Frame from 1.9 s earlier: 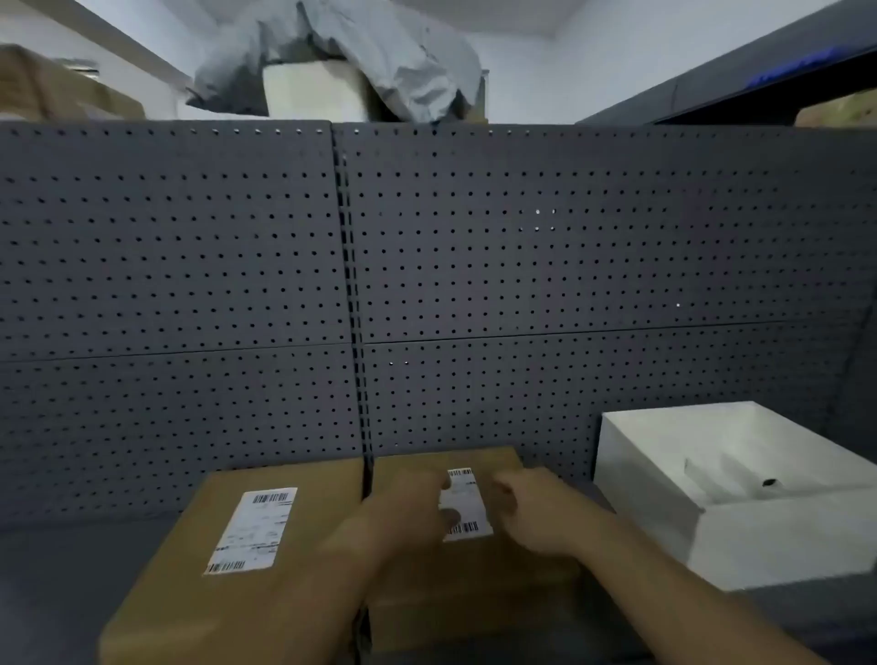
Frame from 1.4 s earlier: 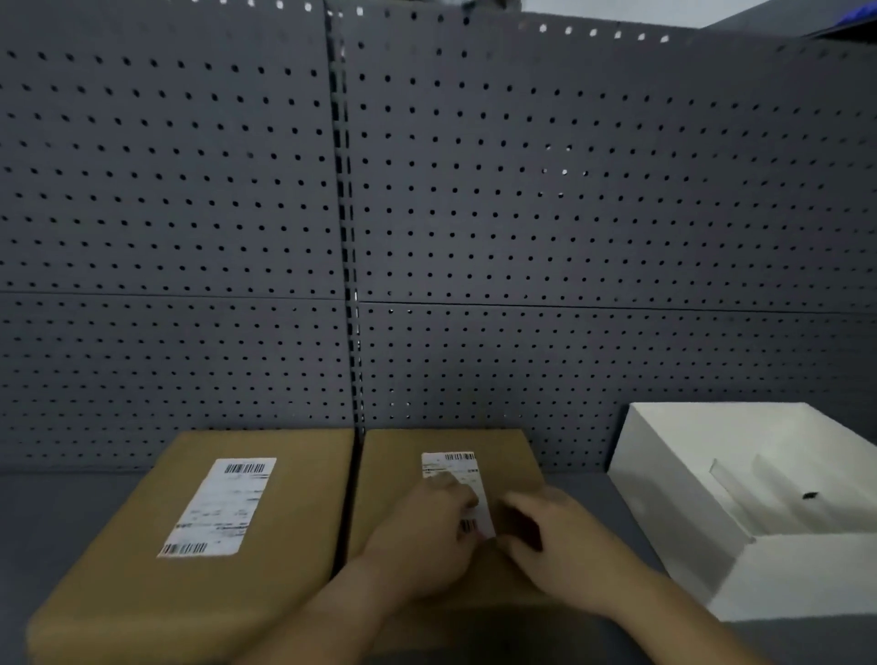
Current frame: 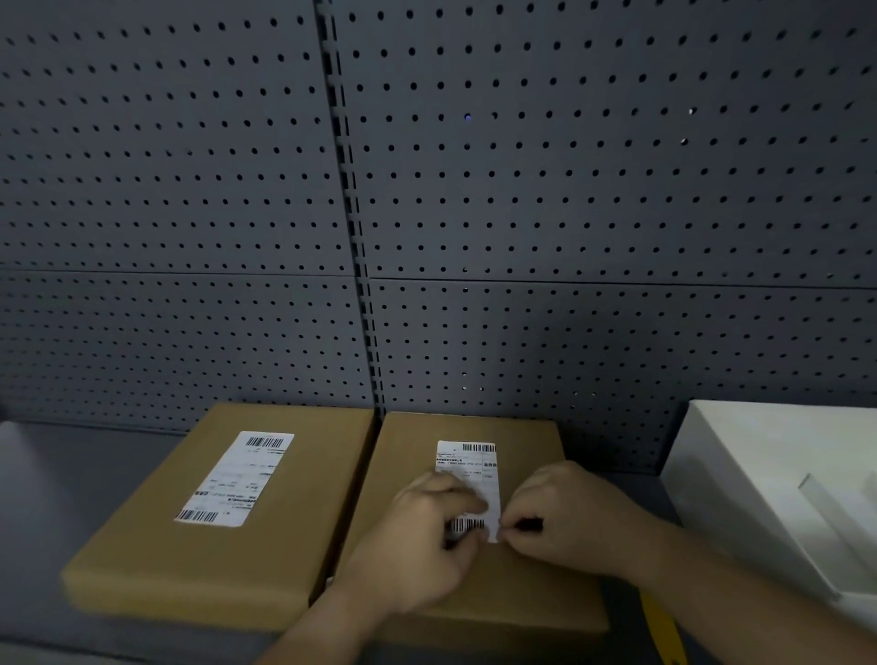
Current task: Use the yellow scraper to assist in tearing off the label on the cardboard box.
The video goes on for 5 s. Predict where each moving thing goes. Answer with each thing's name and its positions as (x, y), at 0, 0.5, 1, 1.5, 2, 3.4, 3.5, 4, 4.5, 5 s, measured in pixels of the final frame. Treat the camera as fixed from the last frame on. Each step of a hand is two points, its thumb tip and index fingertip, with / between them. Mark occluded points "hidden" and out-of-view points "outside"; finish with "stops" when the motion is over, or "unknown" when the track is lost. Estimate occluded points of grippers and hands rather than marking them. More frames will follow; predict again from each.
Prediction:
yellow plastic scraper: (663, 631) (663, 631) (663, 631) (663, 631) (663, 631) (663, 631) (663, 631) (644, 571) (644, 572) (643, 549)
right hand: (494, 527)/(496, 533) (496, 522)/(490, 532) (494, 526)/(491, 532) (493, 519)/(495, 524) (488, 521)/(492, 531) (490, 517)/(484, 523) (495, 513)/(486, 522) (631, 601)/(644, 592) (635, 589)/(655, 616) (634, 581)/(653, 589)

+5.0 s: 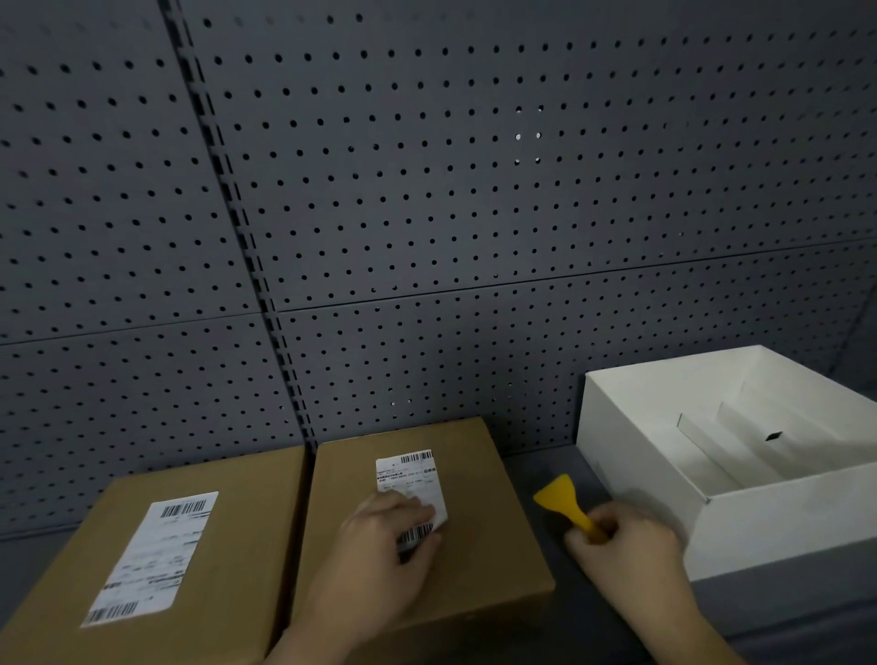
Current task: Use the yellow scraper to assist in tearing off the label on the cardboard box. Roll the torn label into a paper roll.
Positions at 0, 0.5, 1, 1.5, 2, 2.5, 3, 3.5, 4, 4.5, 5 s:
yellow plastic scraper: (570, 509) (487, 532) (468, 528) (460, 526) (469, 533) (468, 528) (564, 508) (555, 534) (553, 525) (551, 515) (551, 515)
left hand: (442, 530)/(441, 497) (439, 531)/(439, 528) (434, 521)/(426, 532) (431, 513)/(423, 528) (423, 509)/(417, 526) (417, 502)/(411, 522) (427, 516)/(421, 530) (430, 527)/(427, 532) (435, 529)/(430, 537) (433, 550)/(421, 534) (417, 519)/(415, 526)
right hand: (570, 540)/(585, 542) (493, 545)/(486, 531) (471, 539)/(465, 527) (464, 546)/(463, 539) (470, 549)/(476, 546) (466, 546)/(470, 540) (567, 535)/(568, 528) (554, 536)/(556, 513) (426, 506)/(419, 503) (434, 516)/(436, 526) (423, 516)/(434, 517)

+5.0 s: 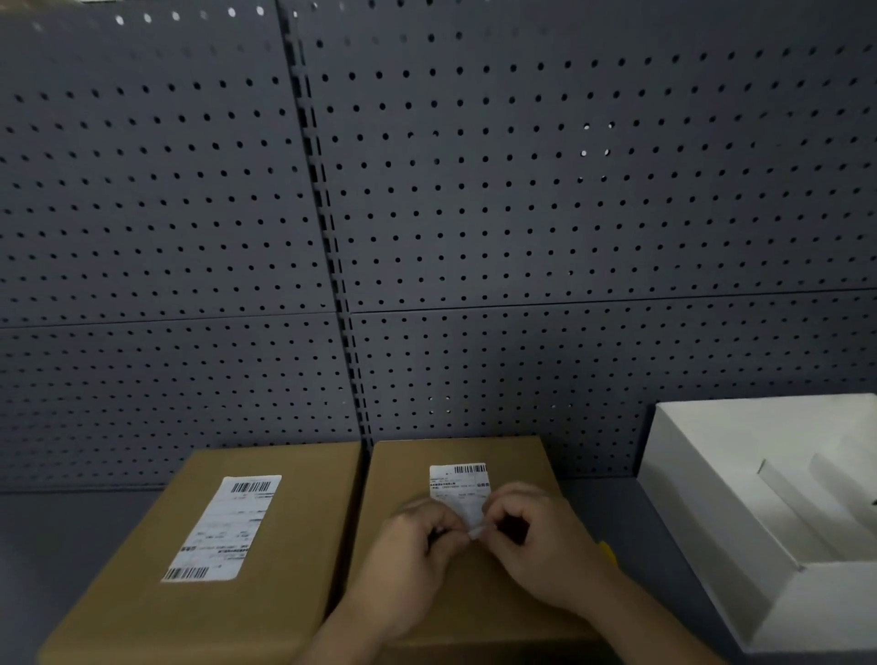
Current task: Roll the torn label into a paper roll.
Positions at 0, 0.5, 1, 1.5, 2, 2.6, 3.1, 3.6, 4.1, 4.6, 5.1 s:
left hand: (468, 532)/(466, 540) (460, 532)/(457, 538) (479, 541)/(460, 526) (463, 529)/(454, 527) (459, 514)/(460, 517) (454, 507)/(465, 484) (451, 511)/(462, 482) (449, 509)/(461, 484) (451, 504)/(461, 479) stops
right hand: (474, 530)/(486, 533) (479, 533)/(482, 529) (477, 516)/(488, 526) (476, 518)/(492, 531) (470, 520)/(469, 518) (475, 514)/(479, 518) (476, 502)/(481, 514) (474, 503)/(476, 511) (473, 504)/(480, 510) (474, 492)/(477, 503) (472, 502)/(494, 515)

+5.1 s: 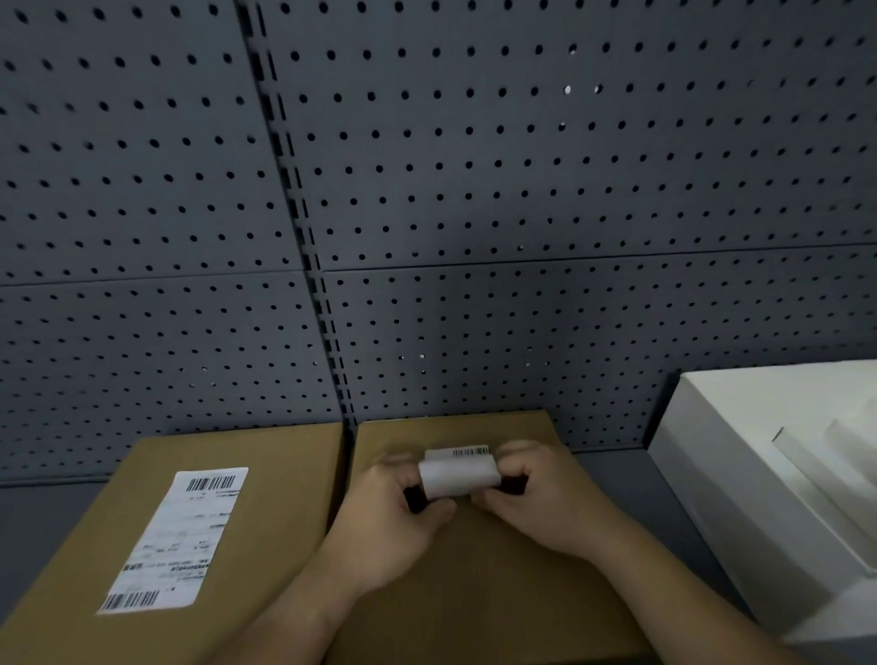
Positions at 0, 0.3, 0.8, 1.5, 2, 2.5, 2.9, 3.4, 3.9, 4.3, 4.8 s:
white shipping label: (459, 472) (458, 465) (454, 463) (453, 456) (454, 455) (453, 451) (450, 446) (452, 440) stops
left hand: (455, 501)/(465, 464) (457, 494)/(473, 461) (463, 501)/(470, 451) (451, 485)/(461, 456) (454, 489)/(461, 453) (442, 469)/(454, 448) (447, 475)/(447, 465) (451, 466)/(459, 450) (442, 456)/(441, 468) (431, 450)/(422, 473) (431, 445)/(423, 468)
right hand: (476, 494)/(502, 508) (473, 483)/(496, 500) (471, 477)/(480, 488) (466, 471)/(478, 480) (472, 468)/(482, 484) (471, 479)/(489, 482) (470, 457)/(477, 465) (469, 452)/(483, 467) (471, 462)/(480, 463) (475, 448)/(490, 464) (476, 443)/(486, 458)

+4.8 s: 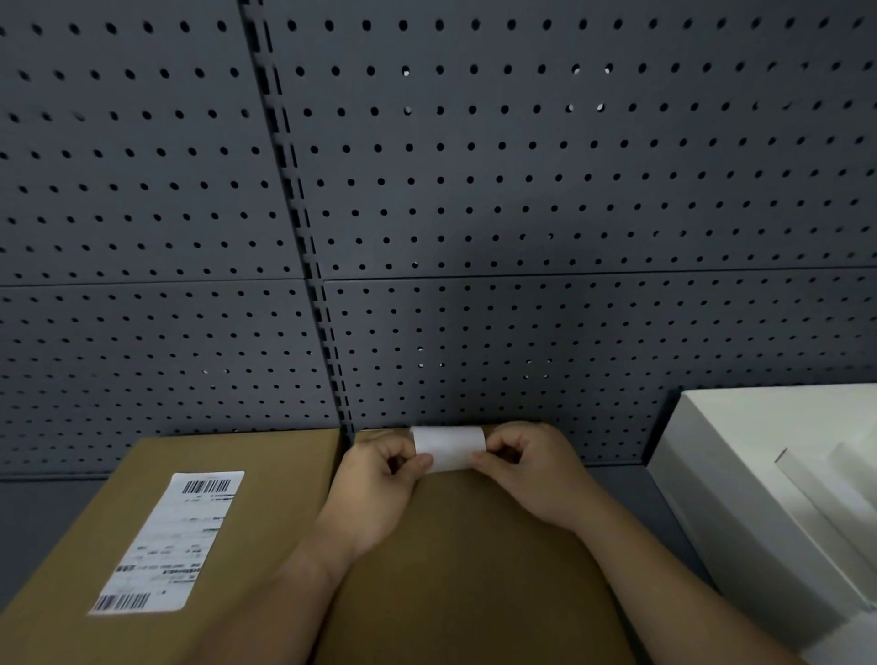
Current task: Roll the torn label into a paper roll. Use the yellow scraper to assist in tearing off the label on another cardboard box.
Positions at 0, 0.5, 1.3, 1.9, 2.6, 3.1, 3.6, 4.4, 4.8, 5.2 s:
yellow plastic scraper: hidden hidden (637, 594) (637, 594) (637, 594) (651, 597) (684, 611) (296, 601) (183, 593) (180, 594)
white shipping label: (448, 447) (446, 443) (439, 462) (510, 468) (619, 469) (623, 483) (641, 528) stops
left hand: (426, 455)/(417, 479) (423, 451)/(419, 472) (404, 435)/(433, 447) (492, 446)/(506, 415) (634, 529)/(634, 402) (649, 535)/(627, 408) (648, 528)/(624, 418) (214, 585)/(202, 573) (160, 615)/(169, 601) (163, 606)/(175, 598)
right hand: (471, 455)/(481, 470) (472, 449)/(476, 461) (482, 472)/(480, 424) (516, 527)/(523, 420) (636, 588)/(643, 539) (648, 615)/(646, 602) (682, 642)/(688, 631) (334, 603)/(350, 595) (235, 589)/(254, 581) (237, 592)/(249, 587)

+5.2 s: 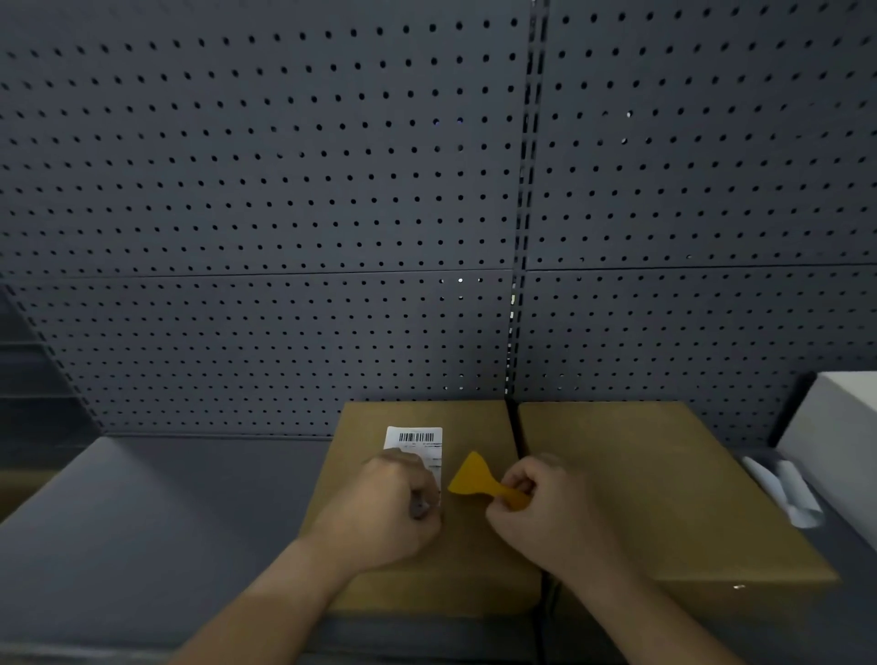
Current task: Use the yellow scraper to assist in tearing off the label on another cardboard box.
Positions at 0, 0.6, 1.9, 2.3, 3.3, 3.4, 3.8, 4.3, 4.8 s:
yellow plastic scraper: (485, 483) (486, 484) (473, 523) (461, 517) (441, 516) (436, 515) (437, 512) (431, 508) (562, 462)
left hand: (438, 507)/(439, 505) (436, 505)/(435, 514) (429, 510)/(432, 513) (427, 507)/(428, 508) (427, 486)/(423, 492) (425, 485)/(421, 490) (423, 483)/(418, 486) (422, 480)/(418, 486) (421, 475)/(416, 487)
right hand: (491, 500)/(502, 497) (490, 500)/(501, 494) (472, 533)/(466, 532) (465, 538)/(467, 538) (443, 536)/(453, 542) (442, 535)/(449, 540) (440, 530)/(445, 534) (436, 527)/(444, 529) (569, 488)/(567, 484)

